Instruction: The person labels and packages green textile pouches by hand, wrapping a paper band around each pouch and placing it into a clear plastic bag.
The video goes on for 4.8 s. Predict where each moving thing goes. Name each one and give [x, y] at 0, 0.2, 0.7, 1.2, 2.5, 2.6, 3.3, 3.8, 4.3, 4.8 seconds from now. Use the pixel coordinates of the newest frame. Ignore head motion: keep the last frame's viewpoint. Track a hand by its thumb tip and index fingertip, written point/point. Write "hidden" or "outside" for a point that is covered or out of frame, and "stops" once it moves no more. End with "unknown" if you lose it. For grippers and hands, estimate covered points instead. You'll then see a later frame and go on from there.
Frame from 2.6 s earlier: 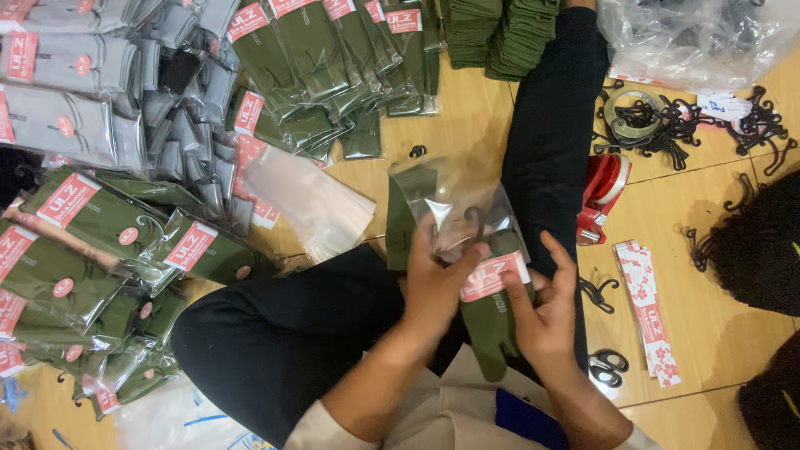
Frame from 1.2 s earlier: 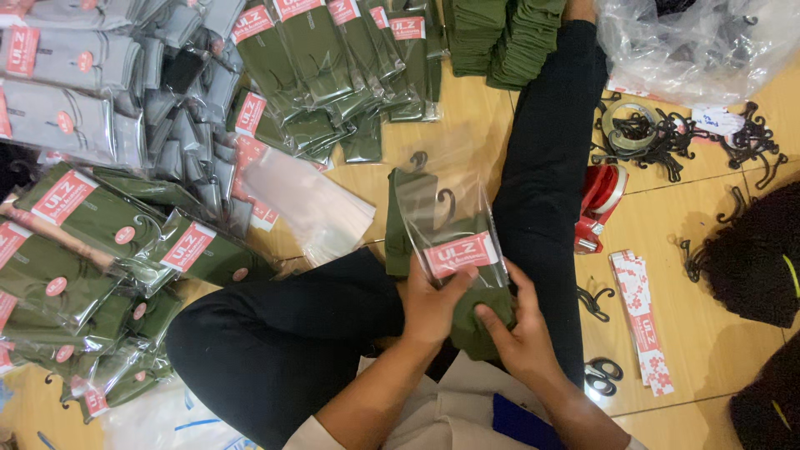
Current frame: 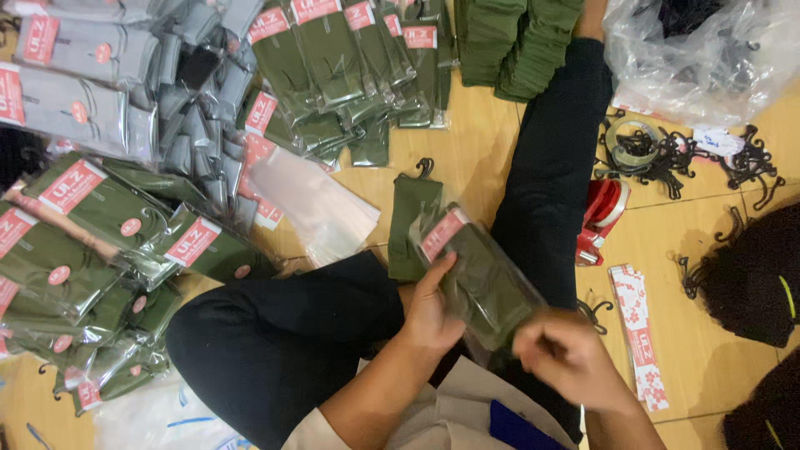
green textile pouch with hook: [478, 278] [479, 312] [491, 326] [558, 278] [536, 340] [539, 334] [507, 326] [511, 317] [325, 55] [310, 67]
clear plastic bag: [475, 273] [479, 312] [492, 316] [566, 264] [536, 327] [539, 328] [504, 322] [508, 307] [325, 55] [310, 67]
green textile pouch with hook: [409, 225] [409, 225] [409, 225] [409, 225] [409, 225] [409, 225] [409, 225] [409, 225] [409, 225] [424, 241]
left hand: [454, 256]/[468, 249] [463, 261]/[475, 237] [506, 294]/[509, 279] [503, 347]/[504, 331] [488, 272]/[505, 289] [503, 279]/[526, 297] [471, 286]/[490, 262] [490, 286]/[519, 248] [360, 175]/[346, 113] [434, 230]/[421, 180]
right hand: [518, 343]/[524, 355] [537, 361]/[523, 378] [521, 288]/[503, 263] [651, 176]/[641, 189] [580, 272]/[562, 293] [570, 275]/[554, 296] [588, 259]/[591, 266] [507, 290]/[513, 228] [432, 186]/[445, 168] [440, 235]/[444, 220]

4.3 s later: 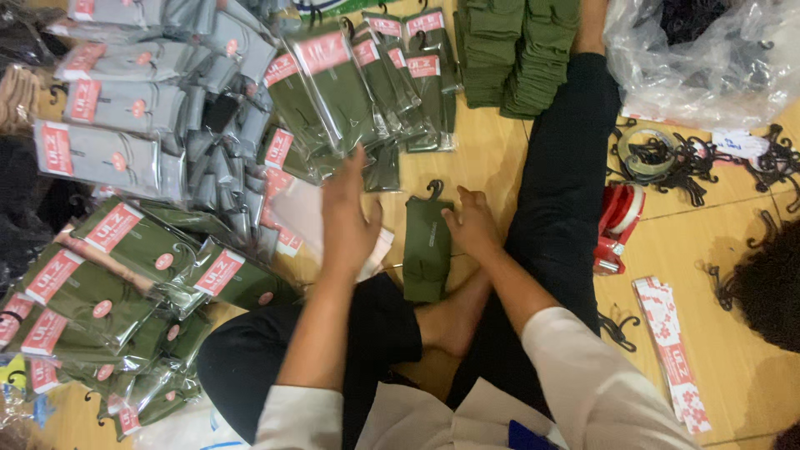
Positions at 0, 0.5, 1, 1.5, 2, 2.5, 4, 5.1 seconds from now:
green textile pouch with hook: [338, 94] [322, 106] stops
clear plastic bag: [338, 94] [322, 106] stops
green textile pouch with hook: [428, 246] [439, 264] [534, 347] [534, 348] [537, 348] [539, 352] [549, 347] [540, 351]
pink and white paper band: hidden hidden [682, 349] [669, 333] [669, 329] [542, 313] [538, 305] [551, 320]
left hand: [374, 204]/[357, 148] [448, 255]/[432, 206] [542, 286]/[526, 262] [543, 300]/[500, 239] [539, 298]/[537, 287] [541, 325]/[524, 278] [479, 315]/[466, 304] [537, 320]/[552, 312]
right hand: [448, 208]/[460, 189] [456, 257]/[459, 243] [606, 369]/[590, 365] [684, 369]/[696, 365] [687, 369]/[701, 369] [571, 317]/[575, 295] [569, 317]/[604, 288] [609, 255]/[611, 248]

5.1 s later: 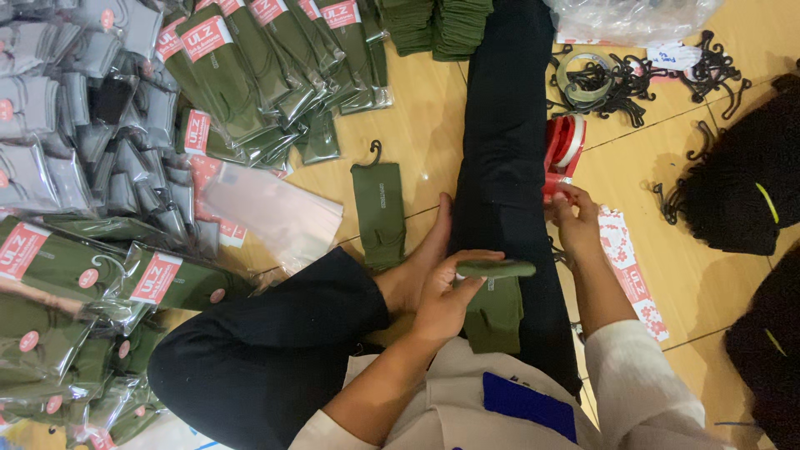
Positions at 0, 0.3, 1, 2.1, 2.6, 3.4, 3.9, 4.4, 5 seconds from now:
green textile pouch with hook: [492, 300] [491, 290] [480, 294] [505, 293] [478, 296] [462, 306] [458, 286] [452, 278] [493, 288]
pink and white paper band: [491, 271] [494, 276] [479, 276] [490, 264] [461, 268] [466, 280] [452, 265] [439, 249] [431, 255]
clear plastic bag: hidden hidden [259, 220] [305, 216] [375, 231] [422, 232] [420, 228] [401, 223] [413, 264]
left hand: [485, 271]/[497, 260] [494, 297]/[496, 294] [474, 303]/[471, 283] [310, 226]/[290, 220] [372, 228]/[360, 218] [460, 256]/[433, 221] [452, 264]/[424, 226] [449, 262]/[443, 246] [391, 239]/[443, 228]
right hand: [555, 193]/[556, 185] [561, 208]/[562, 215] [498, 294]/[485, 262] [511, 263]/[506, 217] [483, 273]/[479, 230] [480, 281]/[505, 234] [465, 291]/[488, 238] [464, 292]/[476, 240] [521, 308]/[510, 295]

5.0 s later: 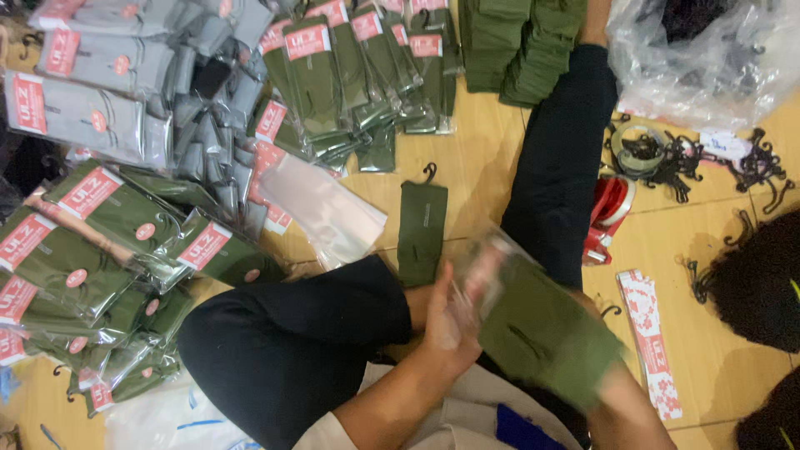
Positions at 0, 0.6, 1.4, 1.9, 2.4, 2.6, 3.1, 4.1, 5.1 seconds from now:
green textile pouch with hook: [538, 319] [502, 283] [488, 322] [541, 276] [476, 299] [513, 318] [523, 333] [510, 327] [423, 74]
pink and white paper band: [481, 275] [464, 243] [489, 290] [561, 245] [481, 339] [509, 371] [519, 367] [522, 364] [408, 40]
clear plastic bag: [488, 275] [496, 278] [491, 313] [549, 264] [477, 292] [515, 304] [527, 321] [509, 316] [423, 74]
left hand: [445, 252]/[491, 254] [470, 261]/[490, 254] [505, 284]/[509, 260] [505, 344]/[507, 317] [458, 251]/[475, 253] [512, 297]/[509, 269] [488, 262]/[500, 283] [491, 269]/[489, 251] [400, 251]/[388, 229]
right hand: [568, 341]/[555, 328] [551, 349]/[545, 342] [513, 276]/[514, 259] [622, 164]/[617, 177] [500, 404]/[498, 384] [556, 293]/[555, 285] [582, 263]/[563, 284] [586, 267]/[580, 267] [437, 195]/[450, 181]

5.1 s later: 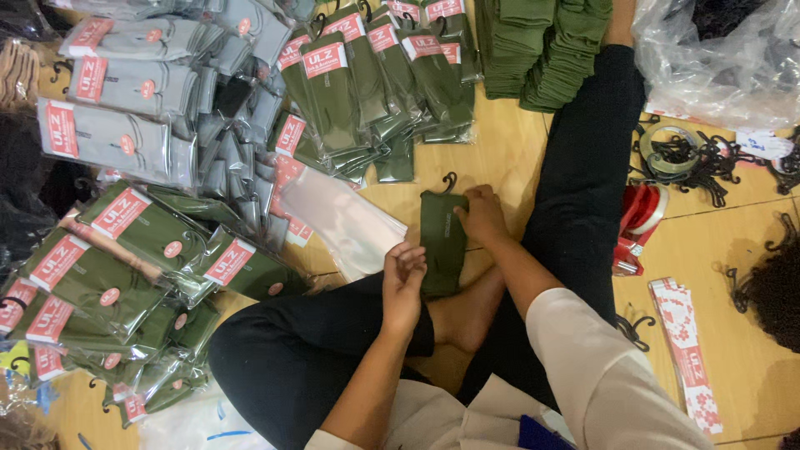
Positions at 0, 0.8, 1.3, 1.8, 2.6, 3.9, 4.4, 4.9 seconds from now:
green textile pouch with hook: [442, 240] [541, 348] [540, 343] [540, 346] [545, 350] [561, 348] [547, 345] [554, 336]
pink and white paper band: [685, 355] [685, 355] [676, 328] [718, 298] [553, 310] [579, 322] [572, 308] [575, 324]
left hand: [421, 266]/[409, 243] [556, 288]/[540, 253] [548, 291]/[525, 257] [552, 310]/[540, 288] [552, 313]/[539, 276] [562, 323]/[559, 303] [546, 316]/[547, 315] [555, 331]/[568, 333]
right hand: [457, 205]/[469, 190] [557, 369]/[544, 347] [677, 369]/[705, 371] [696, 328]/[701, 323] [580, 315]/[597, 285] [577, 328]/[619, 294] [630, 268]/[641, 261] [619, 281]/[613, 281]

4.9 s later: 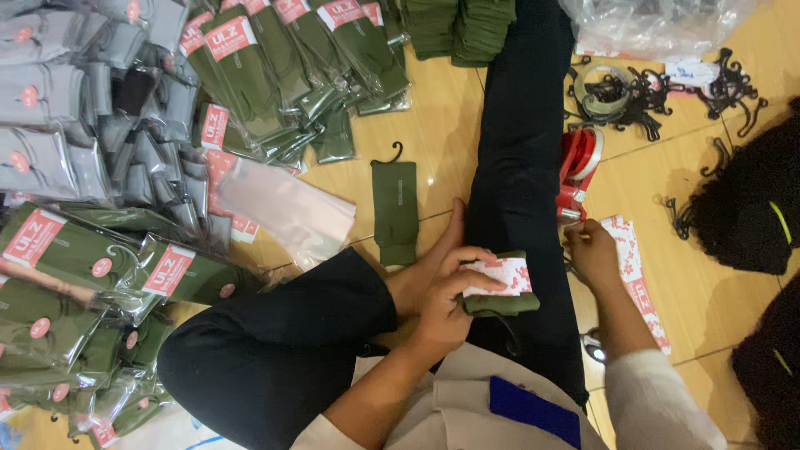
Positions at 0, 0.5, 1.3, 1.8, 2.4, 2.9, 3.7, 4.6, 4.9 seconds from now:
green textile pouch with hook: [499, 290] [482, 292] [548, 265] [517, 305] [482, 297] [481, 298] [474, 302] [458, 287] [455, 277]
pink and white paper band: [498, 276] [481, 280] [545, 226] [497, 278] [467, 269] [472, 271] [474, 276] [447, 259] [435, 245]
clear plastic bag: hidden [278, 211] [285, 208] [328, 222] [389, 233] [406, 217] [425, 218] [414, 219] [406, 217]
left hand: [493, 285]/[504, 286] [479, 298]/[485, 288] [282, 234]/[268, 237] [327, 228]/[312, 226] [404, 229]/[398, 215] [422, 222]/[419, 224] [471, 251]/[431, 210] [454, 263]/[428, 232] [452, 265]/[430, 241]
right hand: [567, 226]/[562, 228] [511, 292]/[500, 245] [554, 231]/[556, 223] [517, 282]/[510, 233] [487, 272]/[501, 217] [488, 273]/[507, 223] [485, 273]/[515, 227] [468, 298]/[486, 247] [469, 293]/[480, 243]

